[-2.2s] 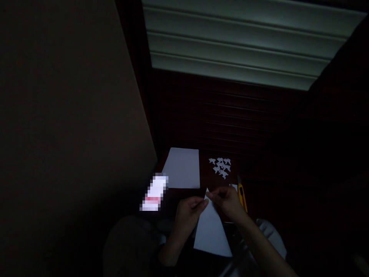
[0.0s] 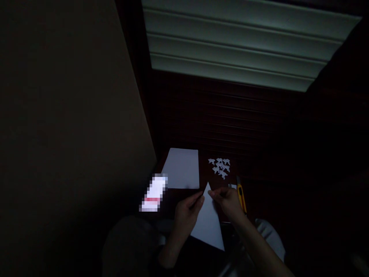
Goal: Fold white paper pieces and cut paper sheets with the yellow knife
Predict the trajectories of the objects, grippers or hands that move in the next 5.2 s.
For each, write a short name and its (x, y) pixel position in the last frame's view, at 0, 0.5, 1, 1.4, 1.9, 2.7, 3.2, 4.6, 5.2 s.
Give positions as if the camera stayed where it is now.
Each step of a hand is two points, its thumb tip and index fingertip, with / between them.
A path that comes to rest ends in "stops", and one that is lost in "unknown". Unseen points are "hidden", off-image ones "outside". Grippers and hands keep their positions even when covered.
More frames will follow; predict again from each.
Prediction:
folded white paper triangle: (208, 220) (205, 224) (205, 223) (209, 229) (207, 227) (209, 210) (208, 204) (205, 202) (203, 201)
left hand: (204, 200)/(205, 192) (203, 196)/(205, 198) (204, 196)/(205, 198) (205, 195)/(205, 193) (202, 193)/(205, 197) (202, 203)/(204, 198) (199, 200)/(200, 193) (197, 200)/(197, 191) (195, 198)/(194, 190)
right hand: (211, 191)/(212, 196) (209, 196)/(209, 201) (209, 198)/(210, 203) (208, 202)/(210, 207) (209, 203)/(211, 208) (214, 193)/(215, 199) (215, 190)/(214, 195) (213, 192)/(212, 198) (211, 194)/(211, 200)

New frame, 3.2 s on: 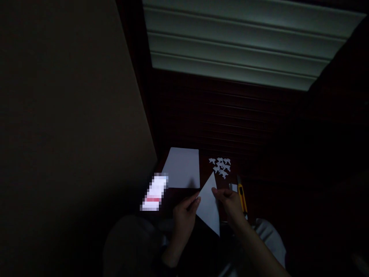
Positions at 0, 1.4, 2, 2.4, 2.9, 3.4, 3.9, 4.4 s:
folded white paper triangle: (209, 203) (205, 201) (204, 201) (204, 201) (204, 200) (202, 199) stops
left hand: (199, 200)/(201, 193) (198, 199)/(198, 191) (195, 197)/(195, 189) stops
right hand: (216, 190)/(215, 195) (214, 192)/(212, 197) (212, 194)/(212, 200) (211, 193)/(212, 199) (212, 193)/(212, 200) (209, 196)/(210, 201) stops

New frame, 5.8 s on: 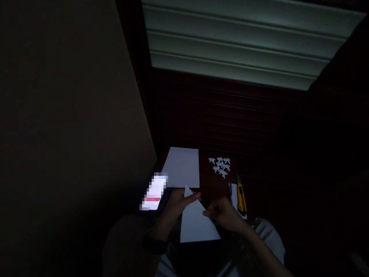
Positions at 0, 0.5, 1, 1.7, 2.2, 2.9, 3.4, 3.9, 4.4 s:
folded white paper triangle: (195, 221) (196, 220) (196, 216) (196, 208) (197, 204) stops
right hand: (206, 212)/(210, 218) (207, 214)/(211, 219) (208, 214)/(212, 218) (210, 210)/(212, 216) (209, 205)/(212, 210) (209, 206)/(213, 212) (212, 210)/(216, 217) stops

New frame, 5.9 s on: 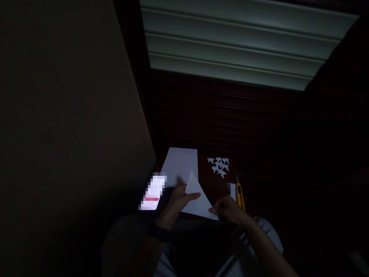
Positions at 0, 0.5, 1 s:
right hand: (211, 209)/(215, 214) (211, 210)/(216, 215) (213, 214)/(218, 221)

